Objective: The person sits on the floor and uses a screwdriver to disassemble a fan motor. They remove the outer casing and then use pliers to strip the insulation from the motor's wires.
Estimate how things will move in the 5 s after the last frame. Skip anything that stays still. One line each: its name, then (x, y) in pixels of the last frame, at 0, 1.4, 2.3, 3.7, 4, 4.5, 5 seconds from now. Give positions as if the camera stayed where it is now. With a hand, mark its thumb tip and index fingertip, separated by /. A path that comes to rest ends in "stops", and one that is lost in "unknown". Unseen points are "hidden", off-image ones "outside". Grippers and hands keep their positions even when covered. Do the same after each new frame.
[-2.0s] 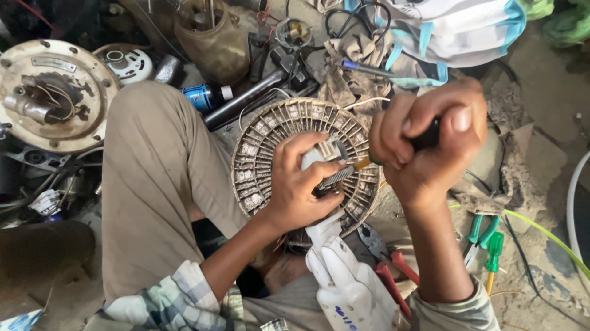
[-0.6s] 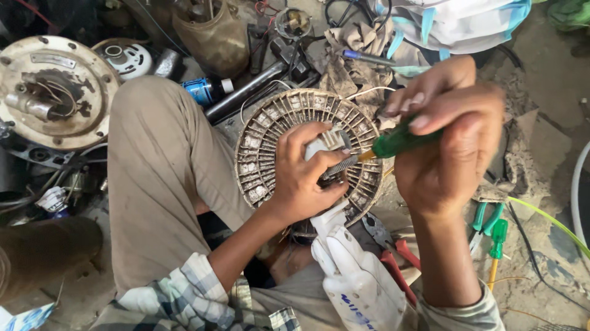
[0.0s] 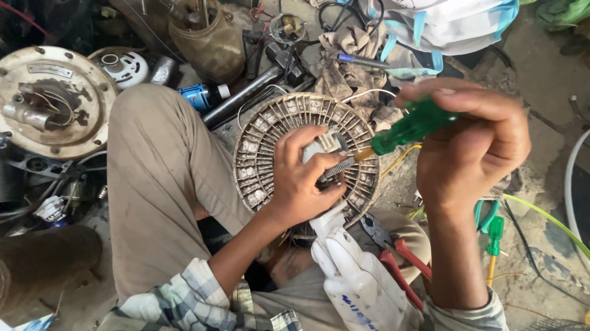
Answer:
short green-handled screwdriver: (389, 140) (385, 143) (336, 104) stops
long yellow-shaft screwdriver with green handle: hidden hidden hidden (559, 197) (480, 162) (522, 127) (522, 133)
fan motor with black end plate: (324, 158) (326, 168) (317, 175) (275, 195) stops
white plastic fan stand with blue writing: (358, 285) (358, 285) (358, 285) (299, 323) outside (324, 317) (324, 317)
left hand: (344, 178)/(337, 159) (340, 178)/(338, 157) (332, 190)/(335, 158) outside/(330, 327) (332, 315)/(329, 288) (383, 187)/(389, 174) (384, 182)/(387, 168)
right hand: (471, 131)/(445, 102) (373, 130)/(430, 91) (478, 180)/(488, 177) outside outside outside outside

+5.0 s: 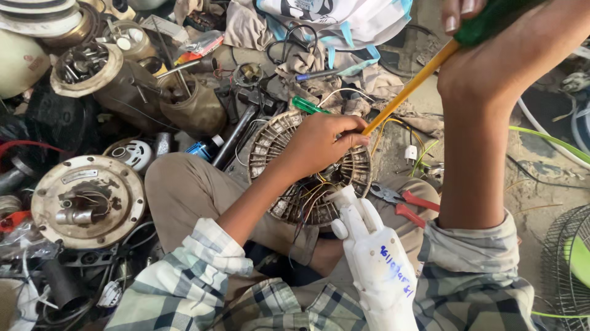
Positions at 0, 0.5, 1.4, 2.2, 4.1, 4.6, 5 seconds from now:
long yellow-shaft screwdriver with green handle: (438, 61) (437, 61) (437, 63) (424, 70) (432, 63) (404, 58) (420, 68)
left hand: (369, 142)/(367, 132) (368, 142)/(366, 132) (369, 144)/(366, 133) (370, 148)/(362, 136) (396, 123)/(397, 103) (397, 121)/(388, 98) (402, 128)/(394, 100)

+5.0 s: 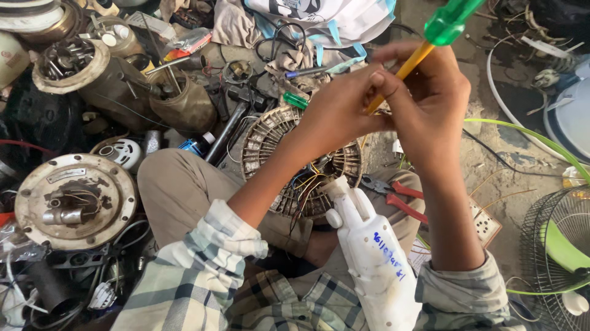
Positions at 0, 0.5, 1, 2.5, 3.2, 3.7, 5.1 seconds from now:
long yellow-shaft screwdriver with green handle: (413, 61) (414, 56) (396, 55) (214, 81) (187, 178) (393, 219) (442, 255)
fan motor with black end plate: (312, 164) (312, 164) (312, 164) (312, 164) (312, 164) (292, 110) (236, 190)
white plastic fan stand with blue writing: (376, 262) (376, 262) (376, 262) (376, 262) (376, 262) (376, 262) (359, 302)
left hand: (394, 121)/(385, 93) (390, 117)/(387, 83) (392, 112)/(383, 82) (236, 107)/(217, 134) (195, 193)/(184, 201) (293, 149)/(288, 137) (241, 184)/(220, 158)
right hand: (376, 72)/(389, 42) (378, 71)/(390, 37) (380, 70)/(394, 44) (373, 117)/(373, 115) (385, 180)/(384, 158) (361, 224)/(363, 206) (438, 265)/(447, 258)

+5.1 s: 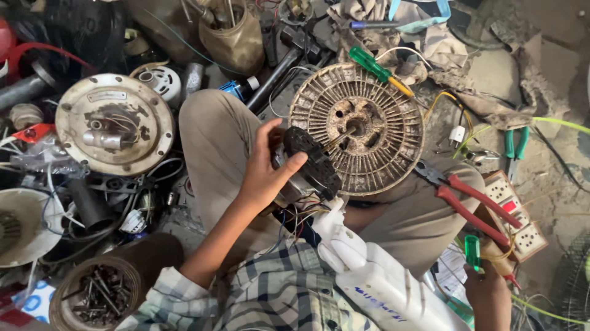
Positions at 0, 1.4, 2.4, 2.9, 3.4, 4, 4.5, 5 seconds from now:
long yellow-shaft screwdriver with green handle: (473, 257) (467, 314) stops
fan motor with black end plate: (304, 167) (304, 178) (328, 170) (333, 177) (342, 169) (329, 156) (331, 156) (333, 169)
white plastic fan stand with blue writing: (387, 290) (369, 284) (369, 297) (382, 293) (411, 259) (407, 194) (402, 179) hidden
dirty ribbed plastic spool: (356, 129) (356, 129) (356, 129) (356, 129) (356, 129) (373, 85) (379, 82) (386, 80)
left hand: (305, 158)/(283, 122) (284, 172)/(286, 139) (307, 154)/(312, 141) (320, 151)/(320, 136) (342, 146)/(336, 125) (334, 132)/(325, 111) (337, 136)/(330, 109) (329, 154)/(327, 125)
right hand: (468, 267)/(479, 263) (383, 314)/(409, 279) (392, 292)/(415, 280) (415, 291)/(420, 277) (447, 164)/(464, 150) (436, 92)/(441, 90) unknown

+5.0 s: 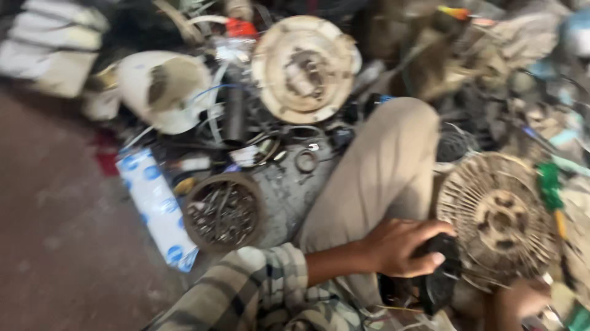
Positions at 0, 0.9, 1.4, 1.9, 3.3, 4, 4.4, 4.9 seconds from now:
fan motor with black end plate: (433, 274) (426, 279) (423, 251) (423, 248) (415, 278) (425, 288) (416, 287) (403, 276)
red-handled pliers: hidden hidden hidden hidden (437, 260) (477, 275) (499, 284) (454, 284)
dirty ribbed plastic spool: (498, 221) (523, 198) hidden hidden (496, 197) stops
left hand: (441, 260)/(453, 231) (432, 273)/(445, 251) (426, 254)/(443, 228) (437, 252)/(449, 233) (394, 296)/(438, 271) (445, 313)/(441, 266) (444, 310)/(444, 271) (435, 300)/(433, 272)
right hand: (561, 273)/(550, 274) (568, 233)/(560, 237) unknown

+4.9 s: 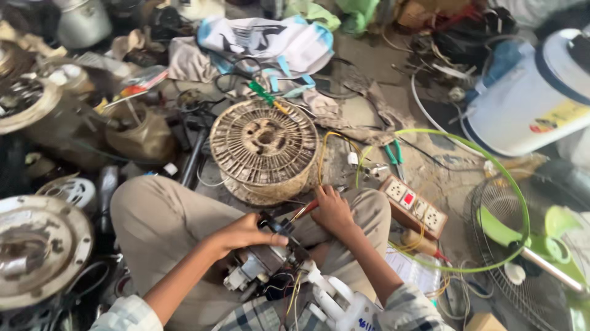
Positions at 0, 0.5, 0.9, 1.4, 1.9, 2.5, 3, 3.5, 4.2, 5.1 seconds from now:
long yellow-shaft screwdriver with green handle: (347, 286) (347, 286) (347, 286) (383, 306) (419, 325) (381, 282) (354, 250) (285, 253) (206, 225) (214, 231)
fan motor with black end plate: (263, 257) (268, 263) (284, 328) (288, 312) (270, 261) (267, 255) (267, 254) (262, 256) (259, 253) (259, 252)
white plastic fan stand with blue writing: (352, 314) outside outside outside outside outside outside outside outside (353, 329)
left hand: (283, 244)/(280, 225) (278, 263)/(281, 238) outside/(290, 306) (296, 315)/(296, 283) (277, 248)/(277, 234) (275, 239)/(274, 230) (274, 239)/(272, 232) (272, 241)/(271, 236) (265, 239)/(265, 235) (266, 244)/(264, 235)
right hand: (314, 210)/(318, 186) (496, 294)/(506, 293) outside (367, 262)/(369, 254) (400, 271)/(412, 266) (427, 243)/(435, 234) (472, 232)/(461, 231) (351, 237)/(352, 235) (335, 228)/(340, 231) (321, 231)/(328, 229)

